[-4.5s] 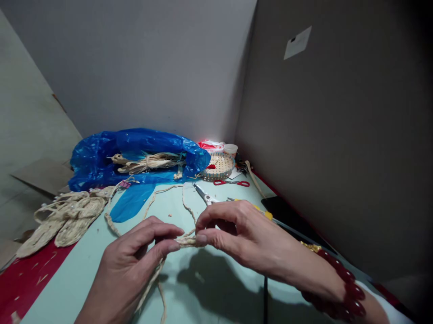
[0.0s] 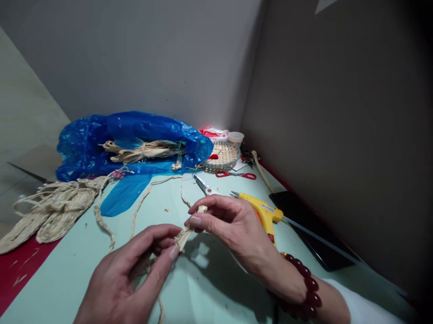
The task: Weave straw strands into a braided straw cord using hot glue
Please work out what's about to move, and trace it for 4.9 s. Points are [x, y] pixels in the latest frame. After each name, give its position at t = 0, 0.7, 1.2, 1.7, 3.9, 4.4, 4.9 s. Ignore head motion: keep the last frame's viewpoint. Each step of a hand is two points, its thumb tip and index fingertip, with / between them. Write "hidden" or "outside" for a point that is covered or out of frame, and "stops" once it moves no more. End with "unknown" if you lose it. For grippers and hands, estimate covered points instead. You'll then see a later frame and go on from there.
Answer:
braided straw cord: [185, 234] [185, 239] [188, 254] [186, 251] hidden hidden [102, 217]
white-handled scissors: [207, 190] [207, 190] [207, 190] [207, 190] hidden hidden [139, 239]
left hand: [178, 244]/[177, 237] [183, 245]/[178, 245] [184, 244]/[186, 244] [185, 244]/[188, 226] unknown
right hand: [186, 221]/[192, 223] [187, 225]/[192, 228] [189, 242]/[189, 238] [186, 232]/[177, 224] unknown

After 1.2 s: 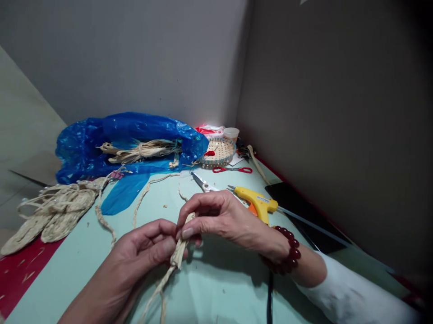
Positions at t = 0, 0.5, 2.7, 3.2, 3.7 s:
braided straw cord: [181, 243] [180, 241] hidden hidden [98, 212]
white-handled scissors: [206, 187] [206, 187] hidden hidden [145, 229]
left hand: [178, 234]/[181, 235] [179, 235]/[183, 219] unknown
right hand: [179, 230]/[181, 228] [179, 223]/[170, 216] unknown

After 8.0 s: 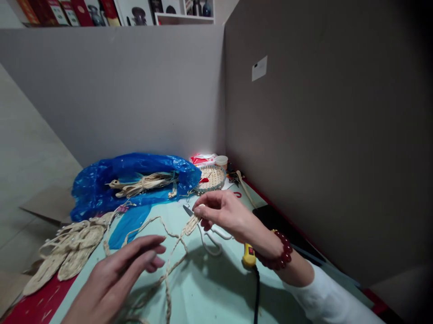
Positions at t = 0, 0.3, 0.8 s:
braided straw cord: [191, 225] [176, 242] [147, 236]
left hand: [154, 249]/[160, 239] [177, 240]/[177, 247] [148, 236]/[146, 240]
right hand: [196, 211]/[195, 216] [175, 229]/[169, 222] [126, 290]/[144, 290]

